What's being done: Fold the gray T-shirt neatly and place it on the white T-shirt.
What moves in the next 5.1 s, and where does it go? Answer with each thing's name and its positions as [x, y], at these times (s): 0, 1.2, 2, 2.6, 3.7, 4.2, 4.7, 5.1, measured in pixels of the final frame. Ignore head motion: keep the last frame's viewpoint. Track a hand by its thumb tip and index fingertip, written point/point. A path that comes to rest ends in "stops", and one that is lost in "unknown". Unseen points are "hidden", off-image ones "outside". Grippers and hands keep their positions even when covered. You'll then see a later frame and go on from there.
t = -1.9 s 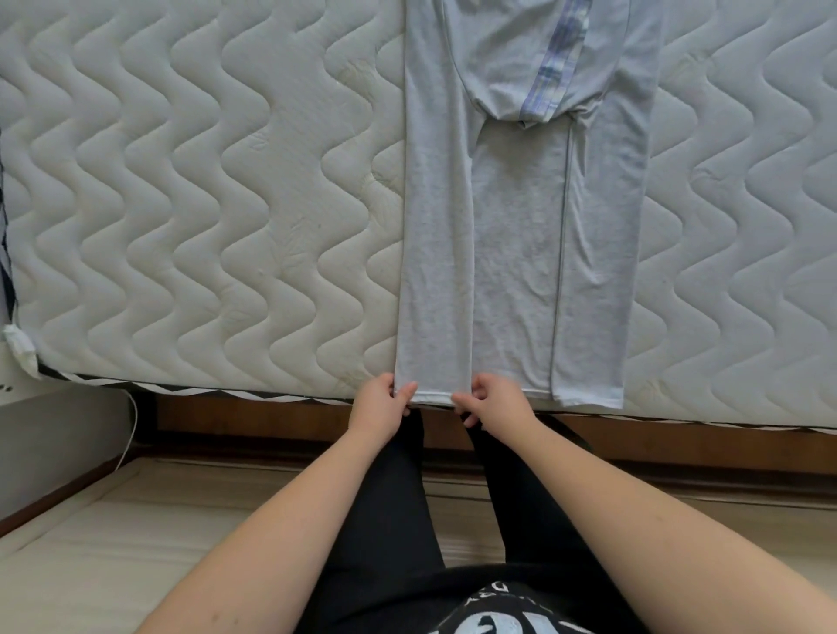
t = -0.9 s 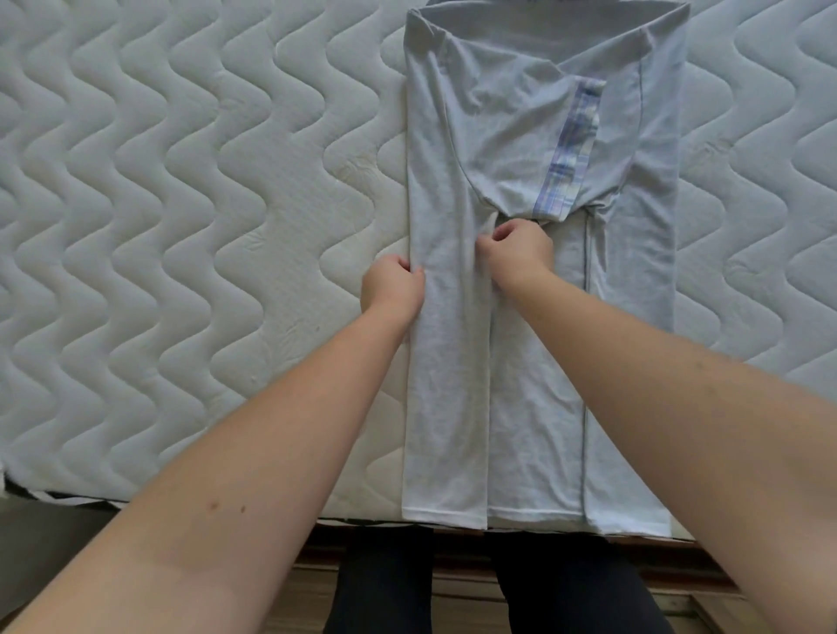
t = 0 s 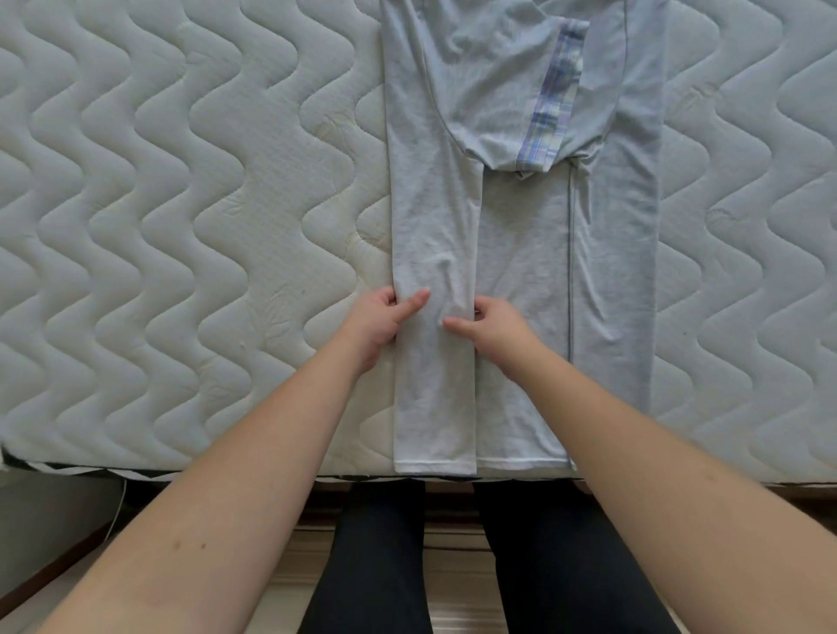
gray T-shirt with plaid collar: [526, 209] [525, 231] [524, 230] [546, 236] [594, 451] [640, 454] [607, 241] [541, 211]
left hand: [426, 291]/[428, 297] [397, 438]/[413, 442] [407, 441]/[396, 445] [428, 483]/[436, 466] outside [429, 626]/[439, 585] [406, 281]/[437, 281] [416, 107]/[434, 109]
right hand: [444, 322]/[444, 309] [460, 469]/[470, 470] [621, 431]/[640, 443] [640, 487]/[639, 463] outside outside [836, 288]/[811, 269] [690, 109]/[673, 107]

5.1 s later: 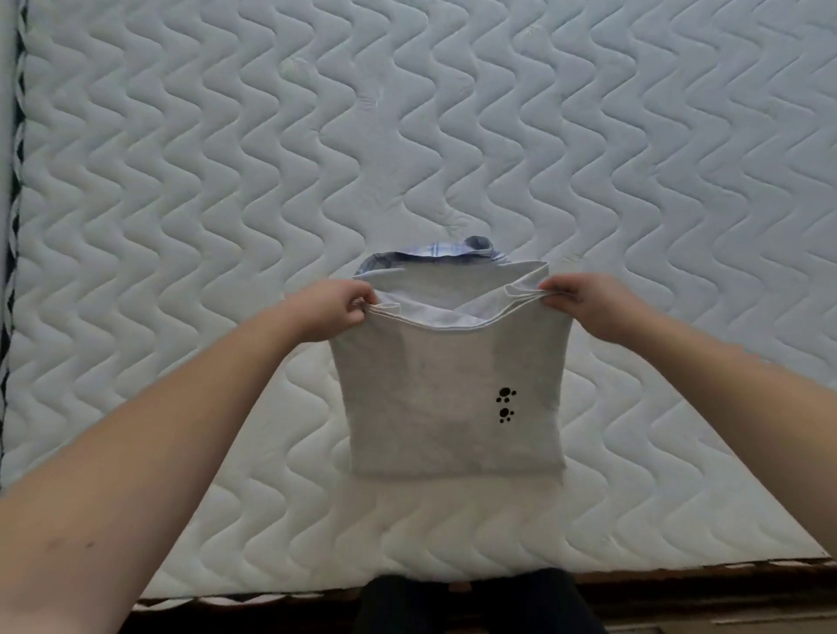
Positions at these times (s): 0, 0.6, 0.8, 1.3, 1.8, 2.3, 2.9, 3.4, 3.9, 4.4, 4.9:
gray T-shirt with plaid collar: [452, 369] [452, 353] [454, 355] [451, 354] [443, 239] [450, 213] [452, 288] [453, 285] [455, 284] stops
left hand: [360, 307]/[374, 303] [366, 265]/[374, 258] [373, 270]/[369, 261] [366, 292]/[362, 281] [329, 204]/[320, 193] [347, 261]/[345, 259] [375, 360]/[359, 346] [395, 331]/[398, 322] [437, 317]/[438, 319] [454, 315]/[445, 309] [460, 318]/[438, 291]
right hand: [542, 298]/[534, 293] [526, 258]/[521, 257] [521, 255]/[519, 254] [514, 275]/[519, 267] [563, 188]/[582, 184] [568, 257]/[560, 240] [548, 343]/[553, 332] [514, 300]/[536, 287] [527, 319]/[527, 314] [516, 329]/[513, 319] [522, 325]/[519, 312]

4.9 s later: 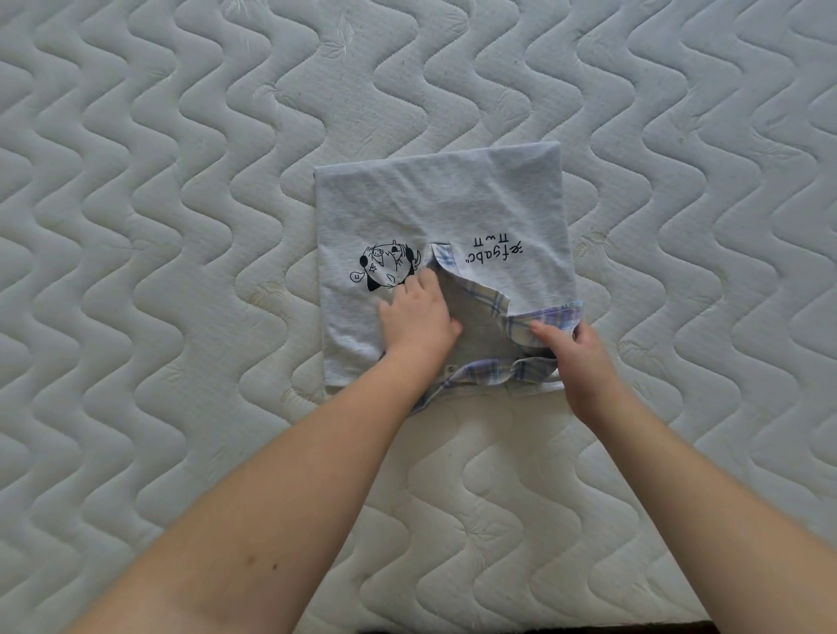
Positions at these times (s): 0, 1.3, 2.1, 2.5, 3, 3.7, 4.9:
left hand: [453, 317]/[425, 282] [425, 350]/[441, 336] [447, 310]/[447, 268] [447, 398]/[446, 339] [430, 313]/[425, 301] [470, 396]/[474, 393] [406, 337]/[401, 346]
right hand: [532, 325]/[528, 309] [481, 352]/[458, 336] [491, 371]/[476, 337] [507, 332]/[518, 361] [516, 330]/[538, 315] [544, 344]/[537, 345] [480, 358]/[476, 351]

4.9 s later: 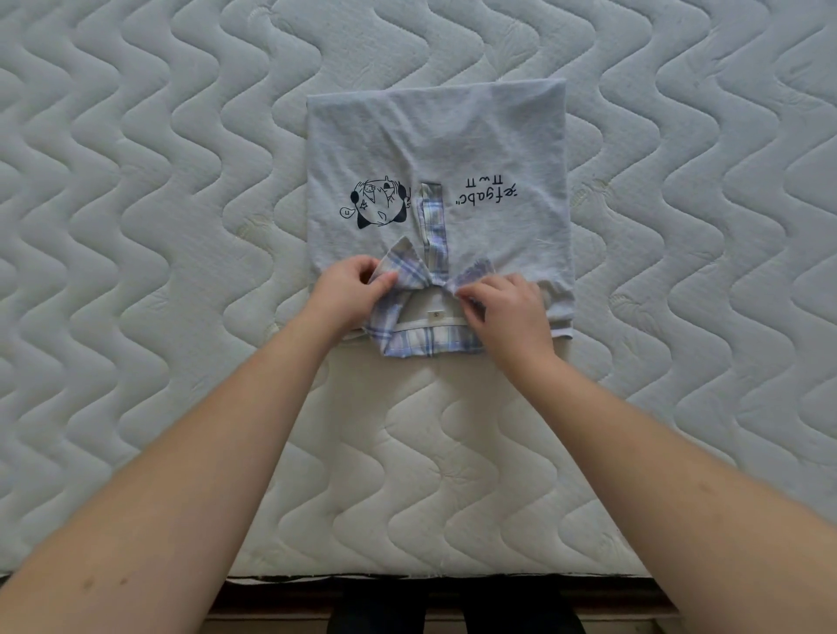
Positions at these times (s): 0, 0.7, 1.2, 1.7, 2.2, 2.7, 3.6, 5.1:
left hand: [392, 276]/[386, 285] [408, 253]/[400, 258] [403, 325]/[355, 294] [367, 329]/[344, 294] [370, 325]/[347, 333] [367, 334]/[364, 345] [382, 337]/[372, 325] [330, 309]/[324, 308]
right hand: [466, 300]/[463, 295] [484, 275]/[504, 254] [486, 302]/[529, 275] [507, 342]/[538, 311] [513, 316]/[500, 340] [508, 328]/[504, 352] [516, 334]/[520, 325] [537, 309]/[546, 315]

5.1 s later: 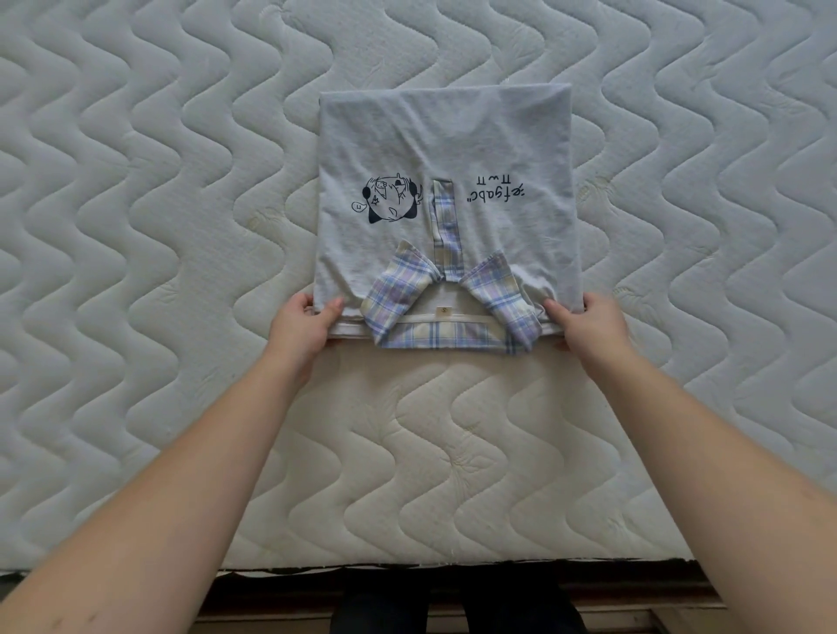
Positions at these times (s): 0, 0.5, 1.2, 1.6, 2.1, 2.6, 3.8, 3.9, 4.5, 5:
gray T-shirt with plaid collar: [446, 216] [433, 261] [386, 342] [355, 363] [348, 370] [346, 368] hidden hidden hidden hidden
left hand: [341, 301]/[336, 300] [303, 305]/[297, 303] [268, 272]/[262, 271] [243, 274]/[240, 271] [207, 416]/[206, 410] [298, 472]/[307, 468] outside unknown
right hand: [543, 302]/[551, 308] [491, 388]/[495, 393] [316, 490]/[324, 504] [259, 496]/[246, 550] [267, 299]/[259, 299] [286, 279]/[303, 260] [578, 408]/[489, 388] unknown

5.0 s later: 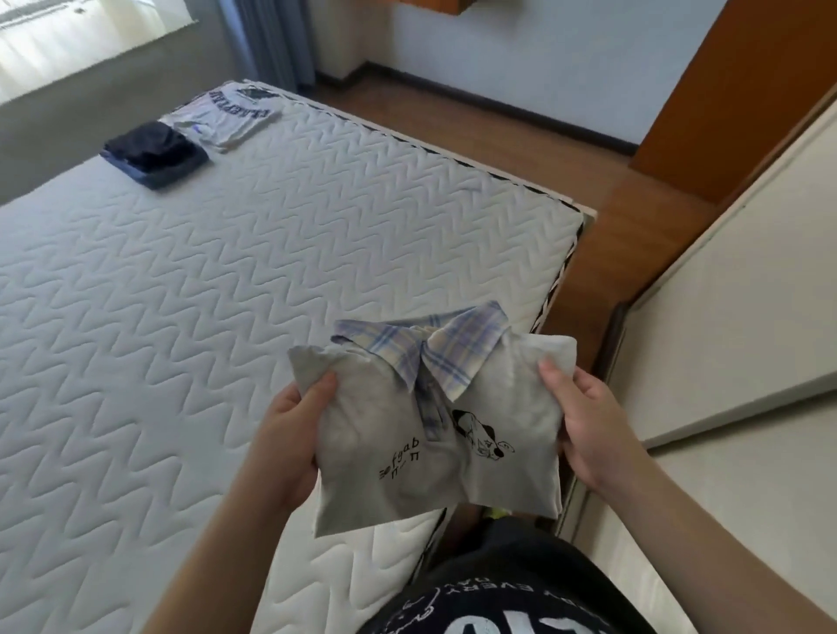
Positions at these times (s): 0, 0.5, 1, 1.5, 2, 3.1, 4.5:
gray T-shirt with plaid collar: [435, 418] [542, 283] [597, 220] [638, 156] [660, 109] [620, 32] outside
left hand: [332, 372]/[352, 376] [455, 248]/[466, 255] [519, 190]/[533, 196] [586, 123]/[594, 131] [616, 79]/[628, 82] [569, 32]/[567, 46] outside
right hand: [540, 358]/[515, 359] [608, 252]/[594, 256] [656, 194]/[650, 194] [696, 153]/[691, 153] [707, 105]/[702, 113] [650, 15]/[641, 26] outside

